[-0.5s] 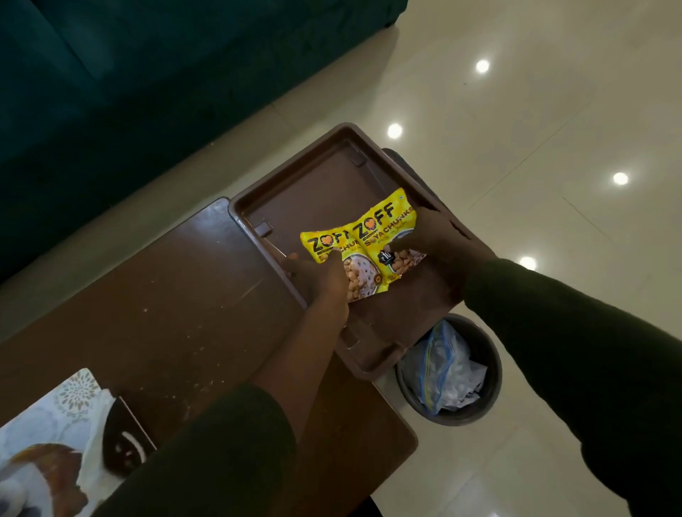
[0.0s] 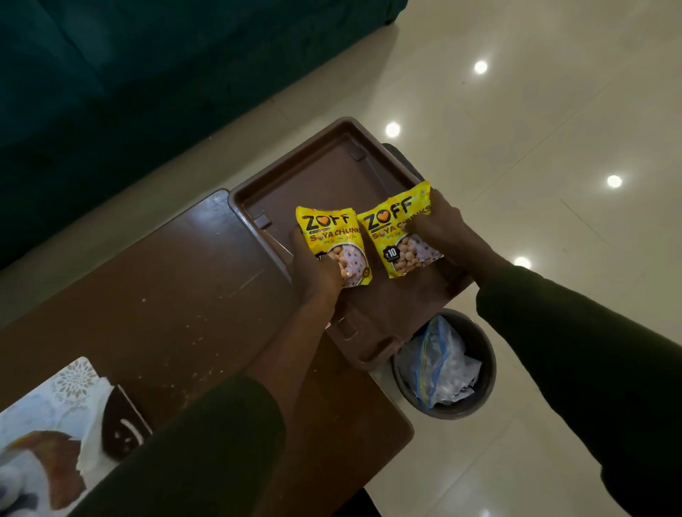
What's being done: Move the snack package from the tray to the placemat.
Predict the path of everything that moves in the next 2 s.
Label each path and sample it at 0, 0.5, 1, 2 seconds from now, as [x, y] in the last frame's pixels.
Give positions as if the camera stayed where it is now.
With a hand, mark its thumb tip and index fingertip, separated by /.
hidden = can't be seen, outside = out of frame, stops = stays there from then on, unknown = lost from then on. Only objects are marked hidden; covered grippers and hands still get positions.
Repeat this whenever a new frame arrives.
yellow Zoff soya chunks packet: [335, 246] [195, 261] outside outside
yellow Zoff soya chunks packet: [402, 230] [308, 222] [21, 316] [45, 491]
left hand: [320, 261]/[308, 227] [184, 275]/[160, 248] outside outside
right hand: [411, 222]/[414, 201] [316, 210]/[324, 199] [9, 294]/[45, 281] [28, 488]/[59, 441]

